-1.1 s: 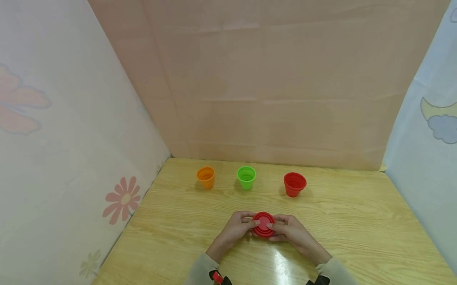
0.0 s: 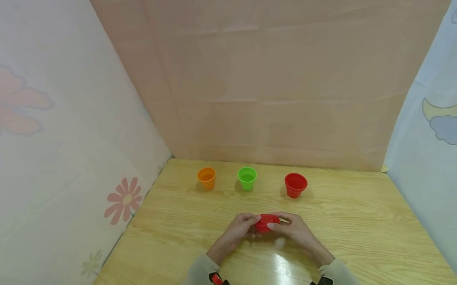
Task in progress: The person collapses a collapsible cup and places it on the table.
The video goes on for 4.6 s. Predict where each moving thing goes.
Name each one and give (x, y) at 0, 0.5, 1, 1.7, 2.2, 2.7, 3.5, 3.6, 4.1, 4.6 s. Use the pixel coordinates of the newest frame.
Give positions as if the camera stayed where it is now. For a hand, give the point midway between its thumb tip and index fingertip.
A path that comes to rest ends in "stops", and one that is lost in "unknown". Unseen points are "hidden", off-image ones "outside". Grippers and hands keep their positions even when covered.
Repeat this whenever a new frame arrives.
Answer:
red collapsible cup: (267, 222) (269, 219) (268, 220) (266, 222) (267, 226) (267, 227) (267, 226) (267, 226) (271, 222) (285, 217)
left hand: (267, 222) (267, 222) (266, 223) (263, 223) (264, 227) (262, 226) (261, 225) (262, 224) (267, 221) (281, 214)
right hand: (273, 223) (276, 220) (275, 220) (277, 222) (279, 227) (278, 228) (279, 228) (279, 228) (284, 223) (300, 219)

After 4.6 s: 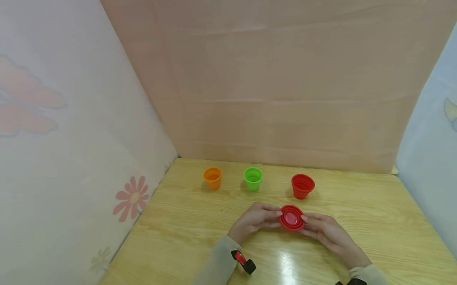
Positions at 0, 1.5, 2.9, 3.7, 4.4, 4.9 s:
red collapsible cup: (292, 218) (345, 202) stops
left hand: (287, 215) (343, 203) (340, 197) unknown
right hand: (307, 220) (362, 203) (357, 198) (363, 197) (336, 195) (318, 194)

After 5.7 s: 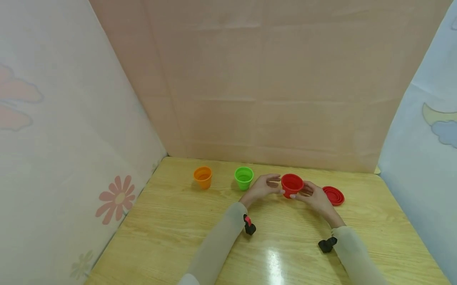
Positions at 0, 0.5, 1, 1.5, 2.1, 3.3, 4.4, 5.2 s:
red collapsible cup: (291, 186) (291, 186) (289, 188) (279, 195) (270, 208) (265, 214) (266, 221) (263, 219)
left hand: (288, 184) (292, 185) (289, 187) (279, 194) (269, 209) (264, 214) stops
right hand: (300, 189) (300, 187) (298, 190) (288, 198) (279, 212) (274, 216) (277, 219) (280, 211)

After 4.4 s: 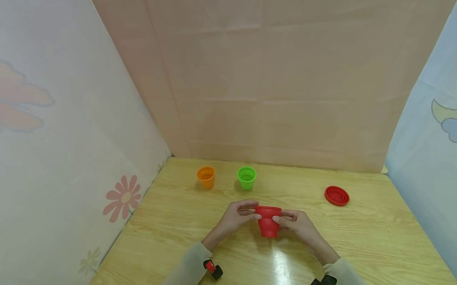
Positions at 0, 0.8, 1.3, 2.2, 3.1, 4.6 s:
left hand: (263, 212) (263, 214) (261, 215) (260, 215) (260, 218) (266, 225)

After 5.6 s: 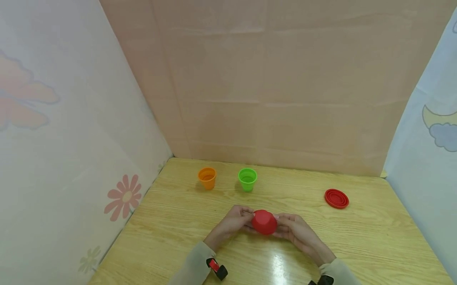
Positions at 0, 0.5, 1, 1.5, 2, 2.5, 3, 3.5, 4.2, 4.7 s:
left hand: (262, 219) (265, 218) (268, 217) (263, 212) (267, 219) (271, 218) (270, 227) stops

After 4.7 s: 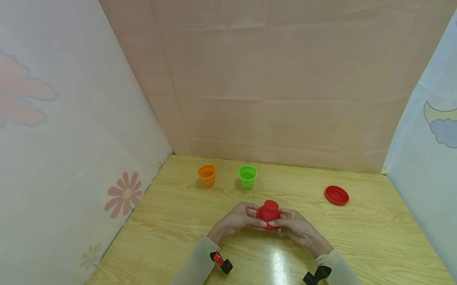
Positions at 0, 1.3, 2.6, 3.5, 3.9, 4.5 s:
red collapsible cup: (268, 215) (270, 216) (268, 219) (266, 223) (267, 222) (269, 218)

